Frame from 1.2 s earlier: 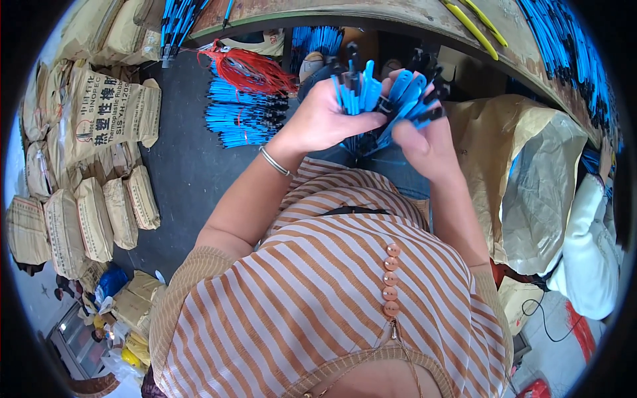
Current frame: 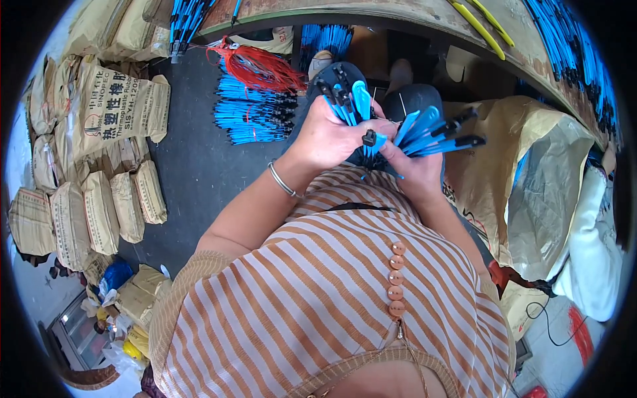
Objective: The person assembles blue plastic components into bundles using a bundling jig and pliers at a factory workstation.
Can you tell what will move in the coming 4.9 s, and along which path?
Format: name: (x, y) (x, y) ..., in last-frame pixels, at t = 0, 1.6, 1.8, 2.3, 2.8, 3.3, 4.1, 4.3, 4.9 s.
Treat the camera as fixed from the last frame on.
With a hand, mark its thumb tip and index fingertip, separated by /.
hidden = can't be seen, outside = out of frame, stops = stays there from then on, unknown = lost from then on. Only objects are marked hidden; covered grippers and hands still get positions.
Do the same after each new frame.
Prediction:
bundle of blue umbrella ribs: (383, 129) (370, 109) (368, 109) (369, 101) (346, 115) (353, 107) (350, 103) (353, 94) (374, 87)
gray notched plastic hub: hidden hidden hidden hidden (350, 54) (352, 88) (355, 83) (359, 72) (377, 72)
left hand: (388, 132)/(384, 119) outside unknown
right hand: (377, 144)/(387, 133) (380, 126)/(380, 111) (379, 126)/(373, 104) (380, 120)/(374, 98) (367, 127)/(365, 103) (354, 135)/(359, 105) (351, 127)/(358, 89) (352, 118)/(362, 82) (369, 111)/(382, 90)

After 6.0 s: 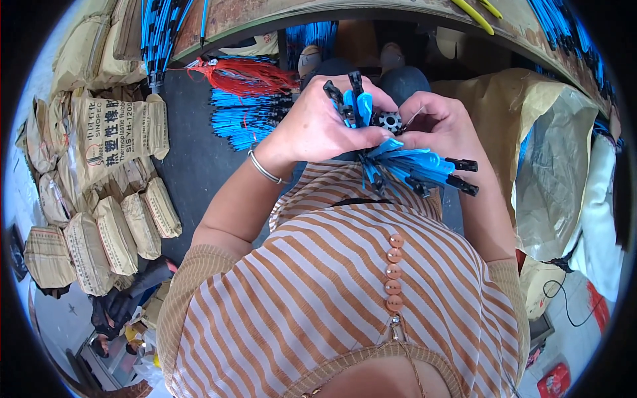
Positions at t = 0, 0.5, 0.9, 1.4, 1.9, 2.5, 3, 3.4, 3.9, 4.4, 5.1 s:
bundle of blue umbrella ribs: (388, 144) (398, 156) (388, 145) (390, 142) (377, 109) (354, 112) (361, 120) (358, 118) (367, 111) (376, 107) (381, 114)
gray notched plastic hub: (389, 122) (397, 142) (390, 130) (388, 131) (382, 100) (352, 107) (359, 119) (358, 115) (362, 111) (361, 111) (369, 114)
yellow-handled pliers: (473, 8) (473, 8) (473, 8) (473, 8) (473, 8) (473, 8) (473, 8) (473, 8) (473, 8) outside (454, 123)
left hand: (382, 139)/(390, 112) (383, 153)/(397, 129) (384, 147)/(395, 102) (366, 129)/(394, 82) (351, 133)/(348, 94) (370, 129)/(350, 99) (372, 139)/(354, 112) (375, 132)/(356, 106) (376, 125)/(369, 100) (379, 126)/(373, 109) (389, 139)/(384, 111)
right hand: (394, 142)/(403, 126) (397, 153)/(400, 125) (396, 151)/(399, 118) (391, 152)/(364, 106) (378, 133)/(375, 85) (383, 120)/(403, 79) (374, 140)/(371, 115) (380, 137)/(371, 117) (432, 70)/(427, 62) outside (460, 123)/(449, 111)

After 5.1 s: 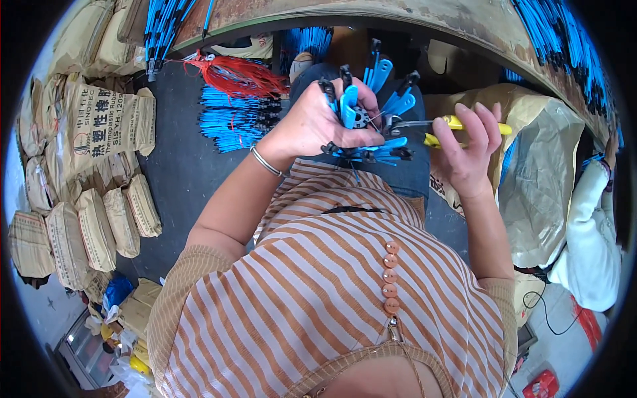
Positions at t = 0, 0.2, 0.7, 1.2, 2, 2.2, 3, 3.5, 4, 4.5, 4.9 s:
bundle of blue umbrella ribs: (370, 117) (371, 116) (380, 132) (361, 118) (350, 118) (351, 125) (350, 116) (342, 114) (348, 115) (350, 120) (350, 132)
gray notched plastic hub: (358, 116) (361, 117) (372, 134) (351, 117) (344, 117) (345, 125) (342, 116) (334, 116) (341, 115) (340, 121) (342, 132)
yellow-handled pliers: (440, 128) (430, 125) (437, 163) (413, 141) (399, 163) (398, 171) (406, 145) (400, 135) (404, 142) (413, 150) (398, 178)
left hand: (377, 141)/(373, 115) (379, 141)/(372, 111) (378, 158)/(382, 124) (368, 153)/(374, 121) (359, 151)/(367, 117) (356, 161)/(366, 128) (361, 149)/(364, 116) (357, 149)/(357, 109) (358, 146)/(356, 109) (352, 157)/(357, 119) (350, 167)/(361, 131)
right hand: (446, 131)/(436, 116) (437, 129)/(425, 118) (453, 186)/(433, 149) (420, 185)/(417, 143) (420, 199)/(400, 152) (426, 217)/(385, 186) (444, 169)/(419, 127) (446, 153)/(419, 115) (429, 163)/(414, 123) (439, 179)/(429, 142) (432, 223)/(385, 196)

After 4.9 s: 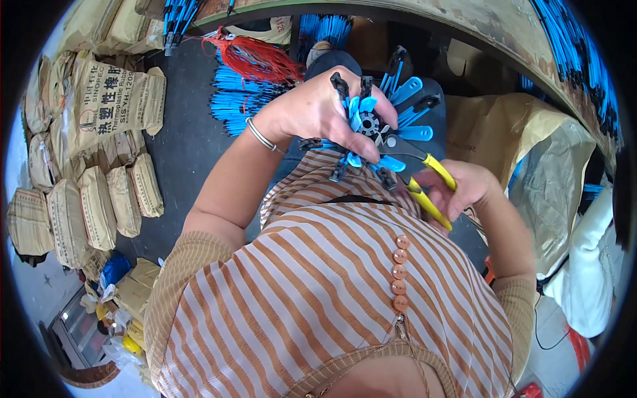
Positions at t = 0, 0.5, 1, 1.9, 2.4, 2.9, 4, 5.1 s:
bundle of blue umbrella ribs: (376, 123) (380, 105) (372, 104) (378, 112) (363, 42) outside outside outside
gray notched plastic hub: (368, 123) (371, 102) (360, 104) (361, 114) hidden hidden hidden hidden
yellow-handled pliers: (420, 174) (432, 133) (419, 139) (433, 156) (484, 81) (494, 28) outside outside
left hand: (374, 158)/(387, 124) (385, 137)/(387, 100) (381, 135)/(380, 99) (374, 153)/(373, 116) (380, 23)/(360, 2) outside unknown
right hand: (448, 221)/(402, 191) (456, 162)/(448, 111) (441, 157)/(438, 124) (458, 182)/(451, 174) (489, 121)/(485, 101) (499, 67)/(505, 42) unknown

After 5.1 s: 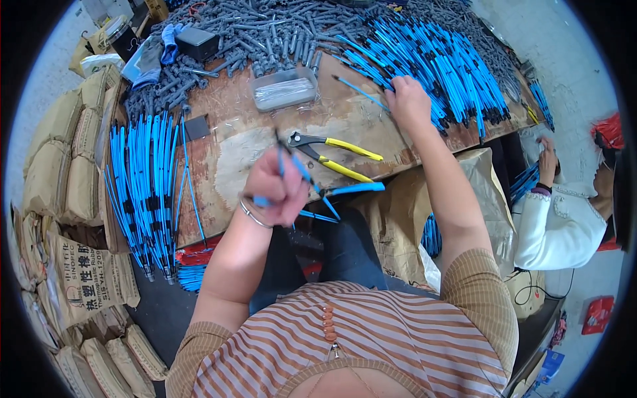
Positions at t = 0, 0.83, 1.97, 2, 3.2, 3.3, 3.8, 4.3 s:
loose bunch of blue umbrella ribs: (304, 179) (317, 162) (312, 163) (315, 163) (313, 171) (315, 175) (315, 157) (319, 159)
blue folding umbrella rib: hidden (385, 98) (420, 93) (423, 93) hidden hidden hidden hidden
blue folding umbrella rib: hidden hidden hidden hidden hidden (385, 73) (386, 76) (326, 137)
left hand: (282, 183)/(296, 178) (297, 135)/(313, 137) (296, 131)/(308, 132) (296, 130)/(309, 131) (306, 148)/(315, 145) (308, 158)/(318, 157) (300, 136)/(313, 134) (300, 130)/(313, 123)
right hand: (389, 88)/(395, 84) (382, 89)/(379, 88) (406, 74)/(403, 72) (410, 77)/(404, 76) (396, 84)/(399, 80) (391, 85)/(396, 77) (386, 82)/(393, 73) (360, 150)/(362, 142)

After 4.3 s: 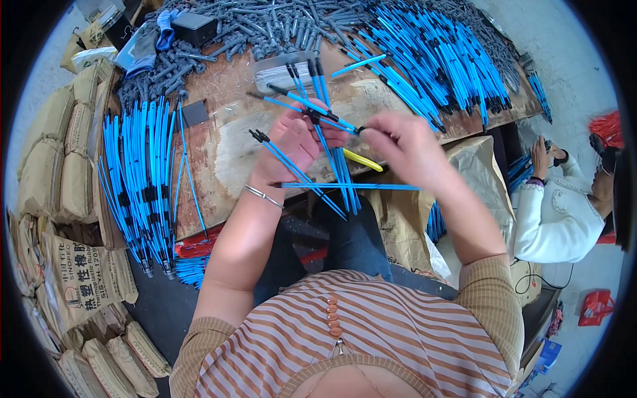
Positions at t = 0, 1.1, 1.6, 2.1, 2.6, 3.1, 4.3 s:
blue folding umbrella rib: hidden (372, 66) (363, 91) (363, 91) (363, 91) (360, 80) (357, 148)
blue folding umbrella rib: hidden hidden (422, 52) (350, 125) (344, 162) hidden hidden
left hand: (306, 114)/(319, 107) (298, 123)/(308, 115) (307, 123)/(319, 112) (307, 118)/(315, 107) (301, 116)/(303, 102) (300, 132)/(308, 121) (306, 113)/(318, 111)
right hand: (369, 135)/(370, 127) (390, 87)/(391, 87) (422, 58)/(423, 58) (373, 140)/(370, 133) (347, 157)/(349, 154) (375, 55)/(374, 52) (364, 153)/(350, 136)

